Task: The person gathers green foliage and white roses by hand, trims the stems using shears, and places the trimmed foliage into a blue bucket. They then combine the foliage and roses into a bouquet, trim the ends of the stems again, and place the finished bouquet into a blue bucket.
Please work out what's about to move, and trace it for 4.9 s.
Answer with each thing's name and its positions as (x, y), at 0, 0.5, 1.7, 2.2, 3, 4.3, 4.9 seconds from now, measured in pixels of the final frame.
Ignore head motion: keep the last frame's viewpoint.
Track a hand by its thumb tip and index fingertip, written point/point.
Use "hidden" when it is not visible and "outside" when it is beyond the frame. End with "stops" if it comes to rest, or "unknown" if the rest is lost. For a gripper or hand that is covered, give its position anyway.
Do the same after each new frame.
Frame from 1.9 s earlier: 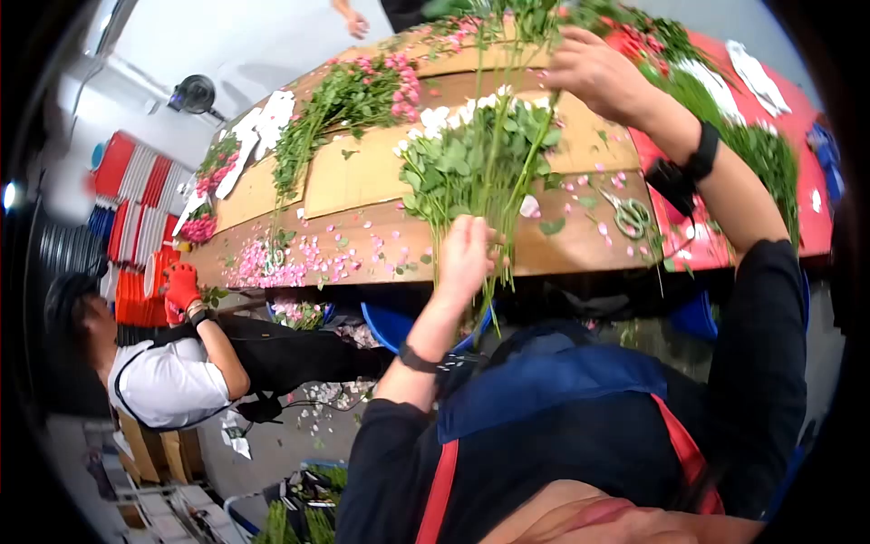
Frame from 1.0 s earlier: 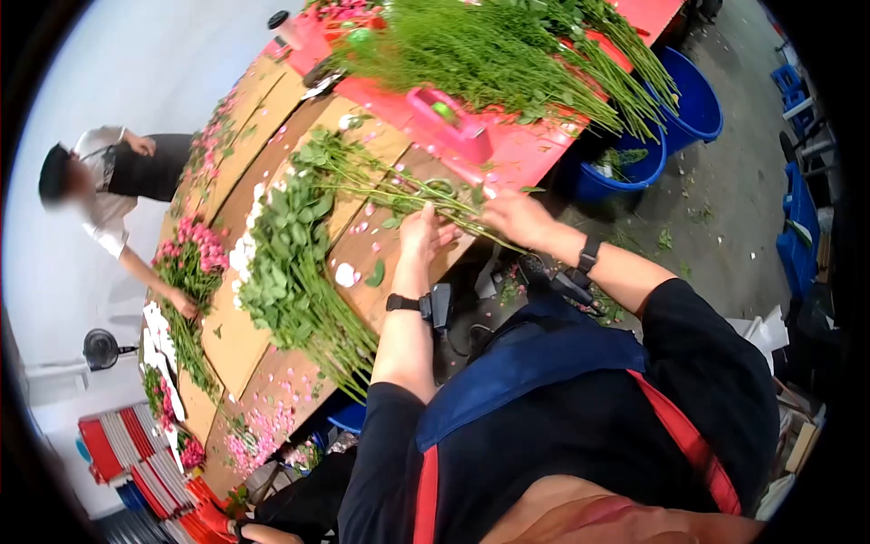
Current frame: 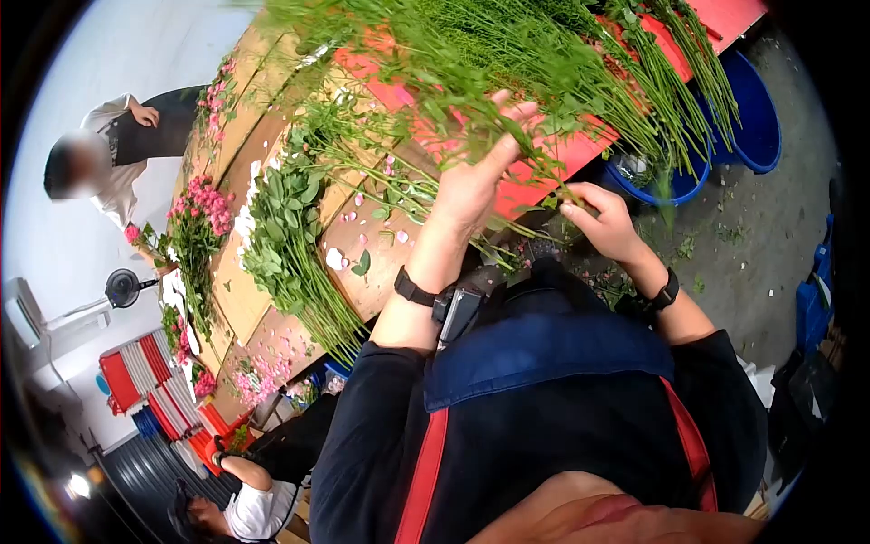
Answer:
feathery green foliage bunch: (442, 88) (370, 188) (375, 205) (395, 201) (356, 246) (368, 252) (374, 215)
left hand: (512, 132)/(511, 103) (424, 222)/(424, 211) (413, 222)/(414, 226) (450, 243)/(456, 229) (390, 275)/(390, 268) (410, 282)/(416, 283) (435, 256)/(434, 252)
right hand: (564, 206)/(563, 195) (486, 245)/(480, 228) (486, 288)/(477, 278) (487, 259)/(486, 262) (435, 296)/(451, 288) (452, 293)/(449, 293) (443, 281)/(450, 278)

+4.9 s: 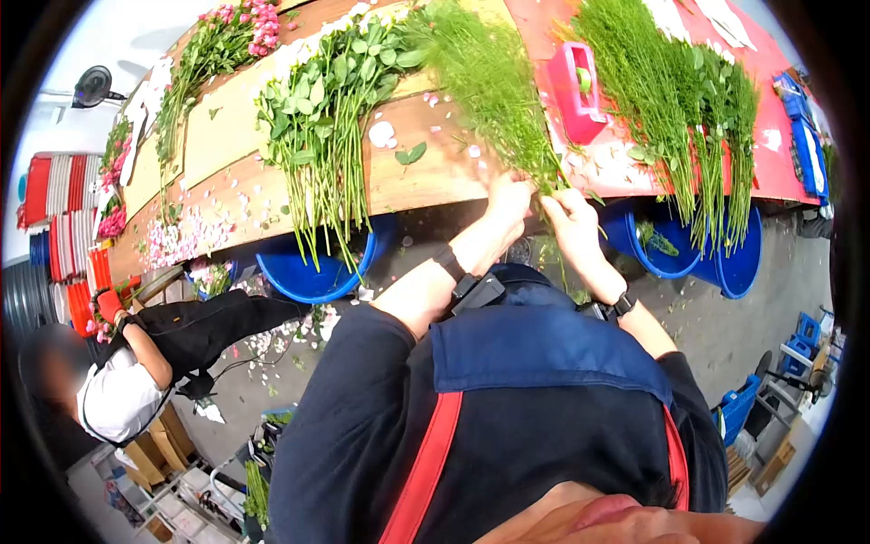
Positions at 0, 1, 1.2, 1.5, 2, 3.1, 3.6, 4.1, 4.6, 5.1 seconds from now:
feathery green foliage bunch: (503, 109) (510, 110) (497, 106) (496, 106) (571, 102) (352, 195) (338, 189) (376, 188) (343, 239) (272, 274)
bunch of pink spray roses: hidden hidden hidden hidden (475, 90) (475, 90) (474, 47) (354, 132) (307, 183) (273, 233)
left hand: (536, 177)/(536, 174) (550, 179)/(560, 176) (533, 138)/(543, 140) (537, 153)/(542, 146) (294, 162)/(308, 155) (374, 192)/(394, 191) (368, 183)/(378, 193) (403, 181)/(414, 157) (372, 232)/(379, 204) (341, 266)/(328, 240)
right hand: (548, 199)/(551, 201) (563, 201)/(564, 207) (559, 228)/(566, 226) (535, 221)/(535, 222) (609, 174)/(596, 191) (482, 132)/(510, 94) (511, 100)/(517, 94) (494, 202)/(494, 200) (449, 245)/(441, 234) (404, 275)/(395, 270)

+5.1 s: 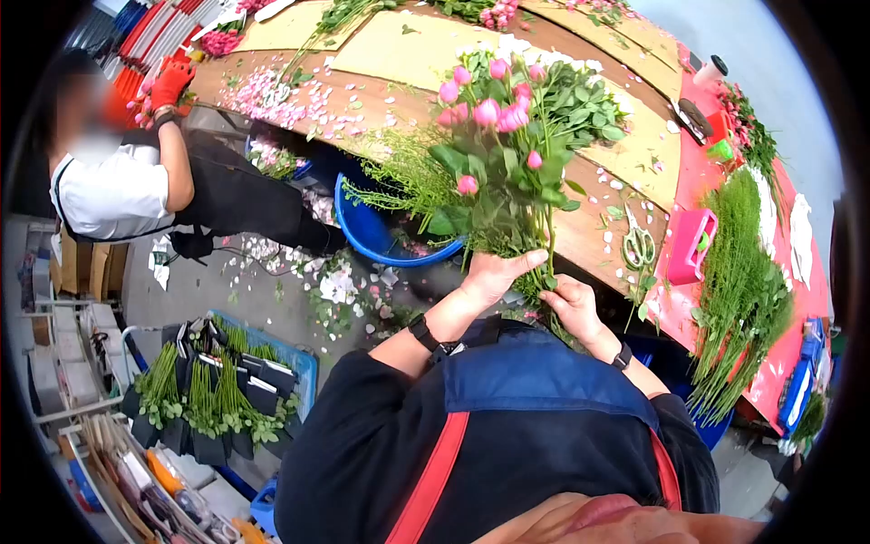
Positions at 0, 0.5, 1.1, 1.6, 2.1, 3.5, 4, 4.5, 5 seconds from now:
feathery green foliage bunch: (455, 211) (412, 242) (352, 240) (374, 219) (398, 217) (467, 200) (444, 208) (444, 194) (445, 207)
bunch of pink spray roses: (510, 184) (394, 200) (329, 202) (352, 177) (386, 171) hidden hidden hidden hidden
white rose stem: hidden hidden hidden hidden (584, 161) (498, 176) (440, 176) hidden hidden
white rose stem: hidden hidden hidden hidden hidden (564, 152) (564, 152) (578, 142) (460, 177)
left hand: (543, 256)/(537, 227) (452, 241)/(452, 228) (368, 228)/(375, 248) (392, 209)/(396, 230) (425, 209)/(428, 230) (498, 202)/(504, 190) (464, 202)/(471, 210) (461, 190)/(478, 201) (466, 200)/(486, 208)
right hand: (545, 295)/(542, 287) (483, 300)/(484, 293) (529, 139)/(533, 151) (548, 138)/(556, 151) (578, 158)/(584, 162) (518, 253)/(517, 237) (542, 196)/(551, 196) (569, 220)/(568, 217) (519, 267)/(516, 252)

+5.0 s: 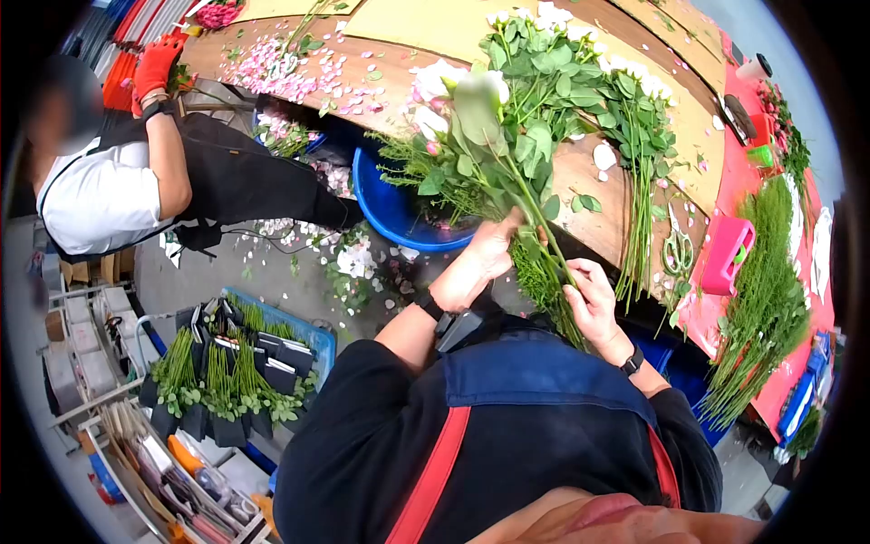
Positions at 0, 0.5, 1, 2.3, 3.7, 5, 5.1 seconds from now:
feathery green foliage bunch: (489, 211) (470, 217) (482, 229) (608, 226) (721, 273) (716, 298) (713, 295)
white rose stem: (514, 184) (486, 191) (474, 194) hidden hidden hidden hidden
left hand: (515, 206)/(536, 214) (498, 220)/(514, 219) (505, 222)/(516, 224) (646, 254)/(647, 253) (717, 285)/(723, 280) (718, 313)/(712, 301) (724, 318)/(717, 307)
right hand: (568, 286)/(568, 270) (546, 295)/(546, 285) (585, 255)/(581, 251) (611, 318)/(641, 293) (679, 489)/(679, 483) (752, 312)/(749, 319) (737, 325)/(734, 327)

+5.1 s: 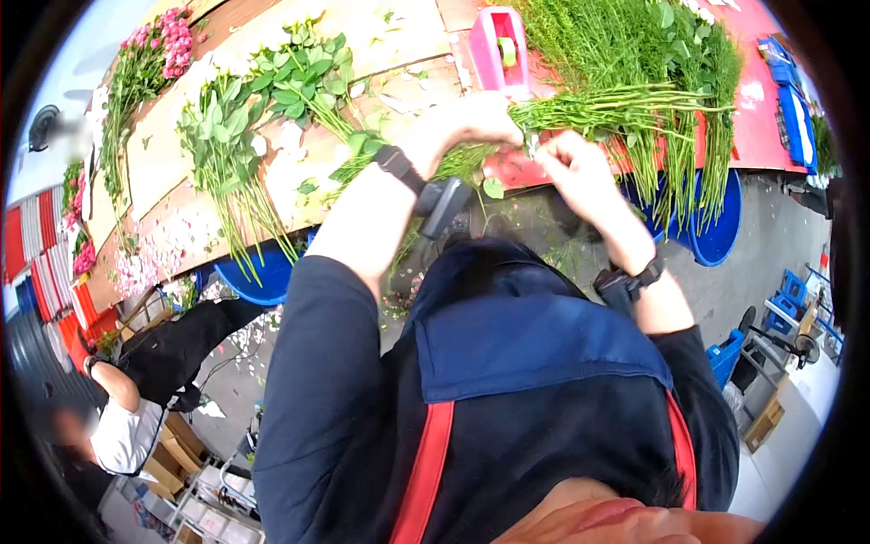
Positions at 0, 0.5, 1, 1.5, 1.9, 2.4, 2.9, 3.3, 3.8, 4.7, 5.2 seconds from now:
feathery green foliage bunch: (476, 143) (502, 155) (473, 131) (542, 237) (588, 265) (640, 304) (680, 222) (672, 178) (676, 152) (646, 172) (631, 152)
taped bouquet of roses and foliage: hidden hidden (667, 104) (667, 104) (667, 104) (667, 104) (667, 104) (670, 101) (709, 90) (689, 80) (732, 105)
left hand: (518, 152)/(507, 143) (551, 178)/(530, 149) (516, 142)/(503, 110) (586, 215)/(563, 212) (647, 277)/(618, 256) (672, 297)/(665, 277) (706, 307)/(707, 282) (693, 201)/(691, 197) (707, 185)/(694, 146) (663, 197)/(664, 172) (661, 181)/(663, 158)
right hand: (537, 146)/(543, 150) (543, 130)/(541, 117) (539, 147)/(532, 160) (578, 237)/(582, 205) (631, 259)/(626, 245) (713, 319)/(722, 310) (710, 276)/(719, 264) (686, 133)/(689, 124) (715, 173)/(721, 155) (689, 125)/(703, 119) (727, 194)/(737, 175)

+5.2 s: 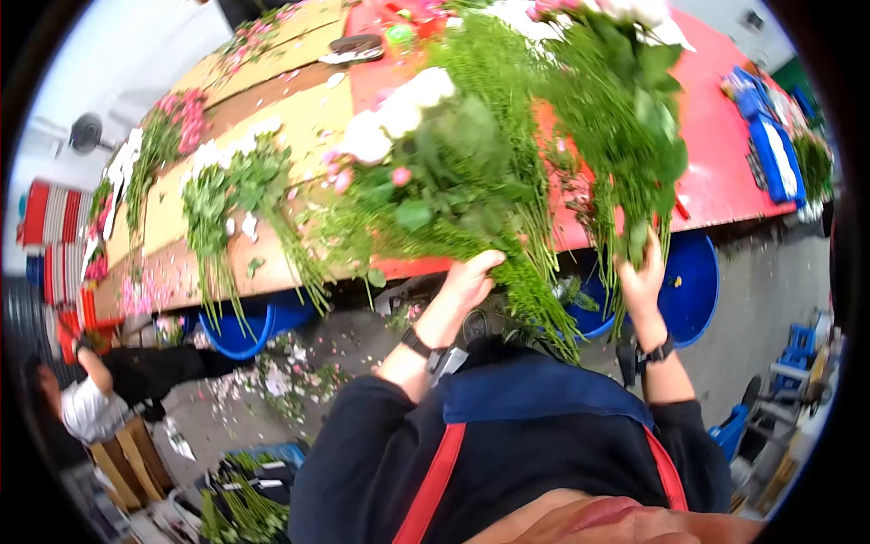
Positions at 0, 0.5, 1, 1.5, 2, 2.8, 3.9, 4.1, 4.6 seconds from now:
feathery green foliage bunch: (462, 231) (481, 255) (505, 286) (496, 434) (510, 427) (549, 369) (470, 309) (473, 302) (474, 291)
taped bouquet of roses and foliage: (625, 150) (520, 210) hidden hidden hidden hidden hidden hidden hidden
red-handled shears: (678, 204) (678, 204) (678, 204) (678, 204) (698, 252) hidden (638, 372) (617, 366) (602, 312)
left hand: (500, 255)/(511, 231) (524, 295)/(522, 262) (515, 289)/(517, 274) (479, 441)/(465, 423) (506, 424)/(497, 411) (550, 358)/(548, 355) (480, 297)/(482, 298) (482, 285)/(488, 281) (495, 284)/(477, 280)
right hand: (618, 254)/(631, 229) (561, 324)/(558, 292) (672, 248)/(670, 233) (679, 207)/(682, 164) (699, 271)/(697, 262) (660, 398)/(653, 389) (631, 377)/(629, 370) (616, 371)/(609, 366) (604, 313)/(595, 316)

